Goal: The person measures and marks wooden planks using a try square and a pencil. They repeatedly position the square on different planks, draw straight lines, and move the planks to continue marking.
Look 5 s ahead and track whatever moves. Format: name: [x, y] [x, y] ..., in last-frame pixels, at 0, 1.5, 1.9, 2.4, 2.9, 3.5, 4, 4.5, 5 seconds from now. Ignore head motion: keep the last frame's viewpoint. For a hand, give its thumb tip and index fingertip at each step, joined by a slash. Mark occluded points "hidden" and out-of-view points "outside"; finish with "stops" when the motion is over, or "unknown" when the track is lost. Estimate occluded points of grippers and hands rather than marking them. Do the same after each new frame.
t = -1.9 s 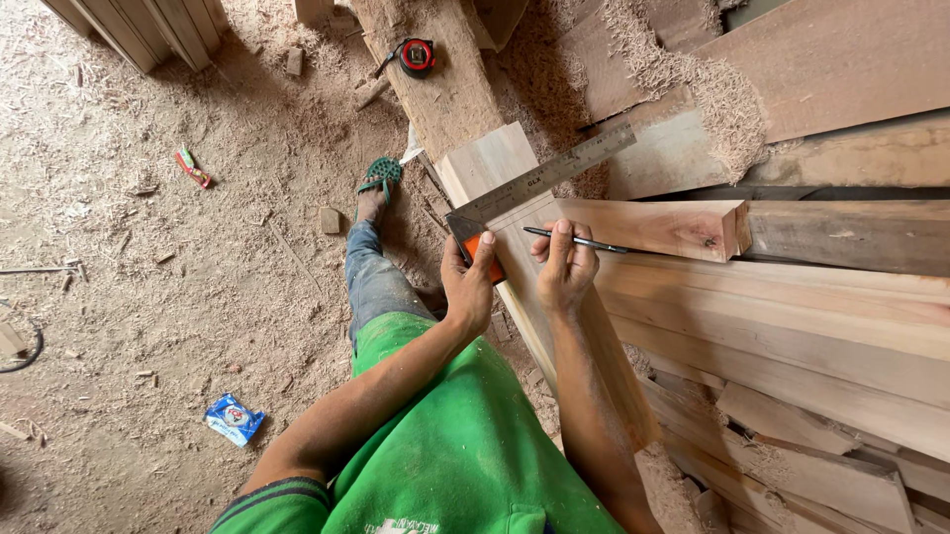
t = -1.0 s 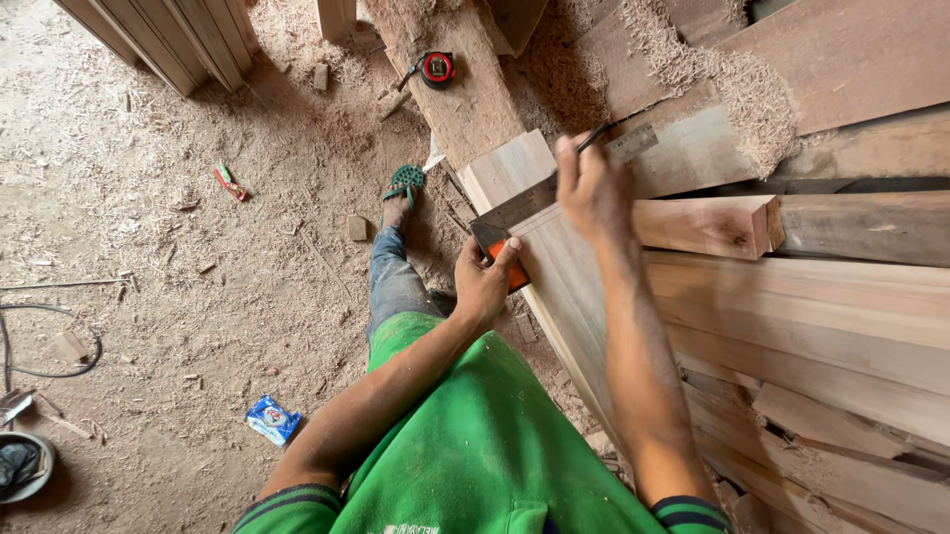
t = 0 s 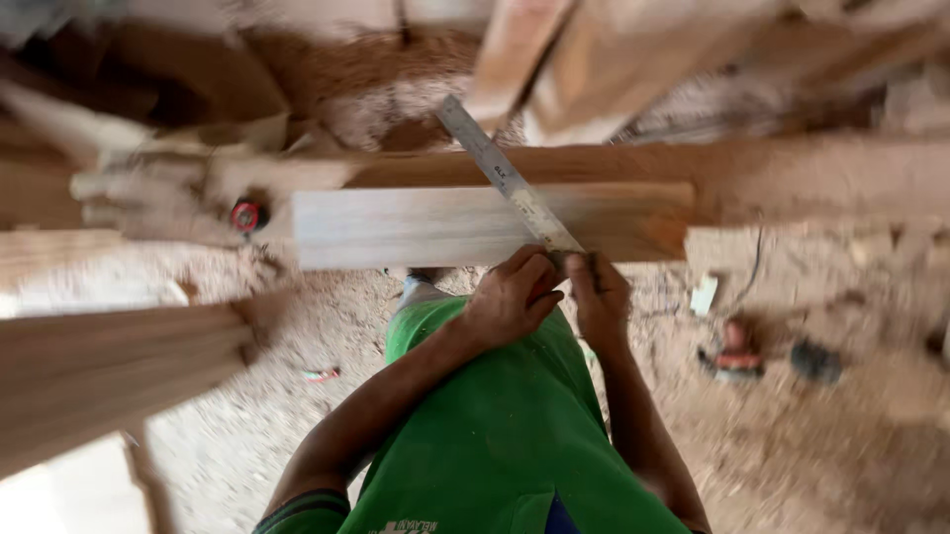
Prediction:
steel try square with orange handle: [531, 211] [617, 222] [620, 220] [620, 219] [622, 226] [613, 227] [611, 226] [609, 225] [620, 227]
black pencil: [595, 274] [632, 280] [715, 271] [711, 276] [688, 304] [744, 254] [636, 285] [639, 285] [678, 225]
left hand: [560, 297]/[547, 279] [588, 307]/[614, 263] [586, 309]/[616, 261] [580, 324]/[612, 261] [588, 314]/[618, 266] [582, 310]/[603, 273] [582, 310]/[606, 275] [585, 312]/[603, 275] [589, 313]/[613, 277]
right hand: [575, 257]/[569, 257] [617, 276]/[607, 282] [711, 263]/[685, 262] [707, 254]/[677, 258] [663, 284]/[661, 287] [731, 239]/[710, 233] [619, 274]/[611, 279] [625, 274]/[614, 278] [677, 217]/[662, 211]

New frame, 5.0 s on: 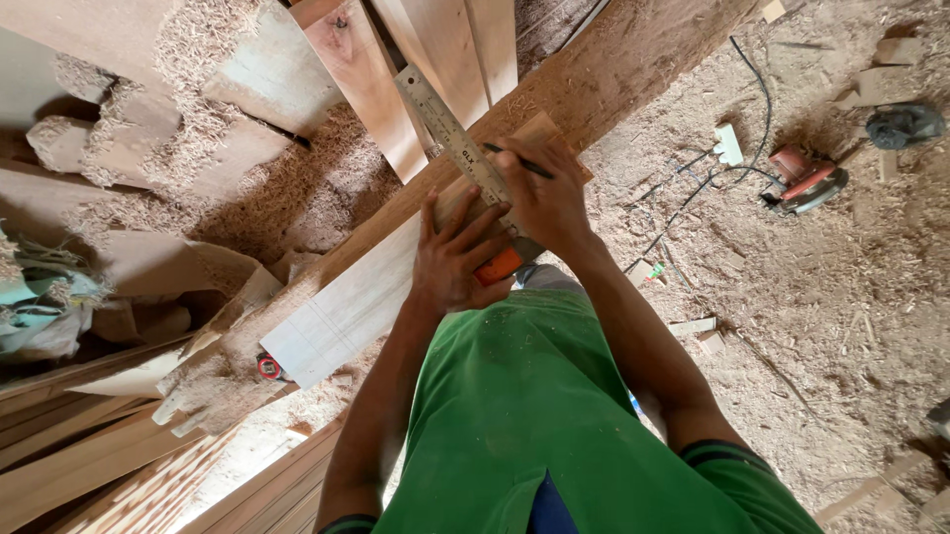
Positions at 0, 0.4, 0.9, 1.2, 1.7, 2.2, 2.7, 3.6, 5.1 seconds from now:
steel try square with orange handle: [491, 187] [492, 184] [496, 190] [514, 174] [517, 174] [516, 176] [513, 174] [519, 164] [714, 58]
black pencil: [521, 162] [555, 174] [594, 187] [580, 219] [582, 212] [578, 203] [569, 203] [537, 115] [733, 97]
left hand: [510, 282]/[512, 237] [511, 282]/[511, 239] [516, 284]/[512, 238] [535, 269]/[533, 226] [536, 265]/[531, 227] [534, 265]/[530, 226] [534, 265]/[530, 225] [535, 265]/[538, 225] outside
right hand: [508, 158]/[502, 156] [534, 211]/[544, 215] [580, 174]/[577, 195] [557, 214]/[556, 222] [554, 211]/[555, 217] [548, 213]/[552, 217] [555, 201]/[561, 207] [518, 117]/[521, 121] [708, 78]/[701, 85]

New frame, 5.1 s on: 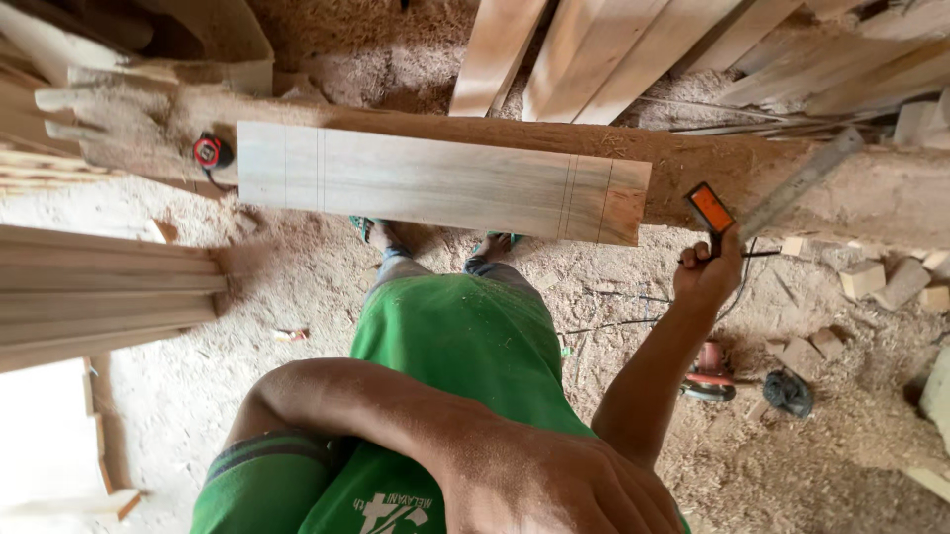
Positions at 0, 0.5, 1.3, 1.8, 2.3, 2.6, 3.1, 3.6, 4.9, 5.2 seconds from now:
steel try square with orange handle: [757, 218] [698, 200] [676, 323] [541, 334] [538, 232] [539, 172] [619, 208] [674, 217] [688, 208] [697, 202]
black pencil: [747, 255] [688, 236] [669, 356] [638, 357] [602, 358] [614, 370] [574, 351] [543, 314] [596, 296] [628, 290]
left hand: outside outside [463, 516]/[508, 509] [511, 348]/[536, 327] [532, 238]/[526, 231] [521, 176]/[517, 170] [594, 211]/[603, 195] [645, 221]/[654, 207] [660, 217]/[668, 202] [666, 214]/[673, 198]
right hand: [742, 229]/[732, 229] [679, 214]/[669, 216] [662, 332]/[652, 328] [554, 342]/[544, 346] [582, 347]/[580, 343] [595, 358]/[593, 355] [569, 337]/[564, 332] [543, 308]/[531, 298] [604, 292]/[573, 282] [630, 278]/[615, 268]

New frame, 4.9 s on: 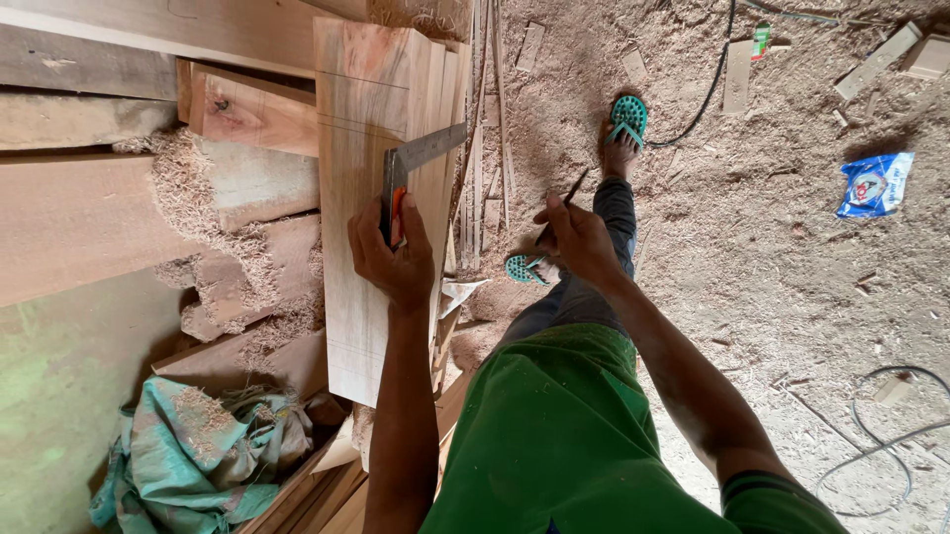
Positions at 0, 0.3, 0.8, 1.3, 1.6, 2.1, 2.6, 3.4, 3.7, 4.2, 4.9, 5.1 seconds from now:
steel try square with orange handle: [405, 157] [401, 145] [401, 150] [395, 144] [394, 143] [388, 154] [394, 143] [394, 133] [392, 132] [395, 139] [394, 139] [385, 146]
black pencil: [563, 205] [566, 169] [477, 130] [491, 102] [486, 100] [446, 110] [528, 130] [510, 125] [481, 122] [483, 105] [464, 119] [444, 108]
left hand: [405, 197]/[383, 194] [404, 188]/[381, 187] [408, 183]/[382, 179] [399, 182]/[376, 177] [397, 182]/[375, 176] [400, 181]/[376, 175] [395, 182]/[369, 174] [397, 173]/[371, 168] stops
right hand: [552, 202]/[538, 223] [543, 170]/[531, 177] [454, 128]/[439, 136] [471, 96]/[461, 110] [466, 94]/[461, 109] [424, 106]/[408, 132] [507, 116]/[487, 137] [488, 114]/[470, 134] [458, 110]/[435, 122] [463, 94]/[449, 112] [441, 107]/[431, 126] [422, 101]/[407, 126]

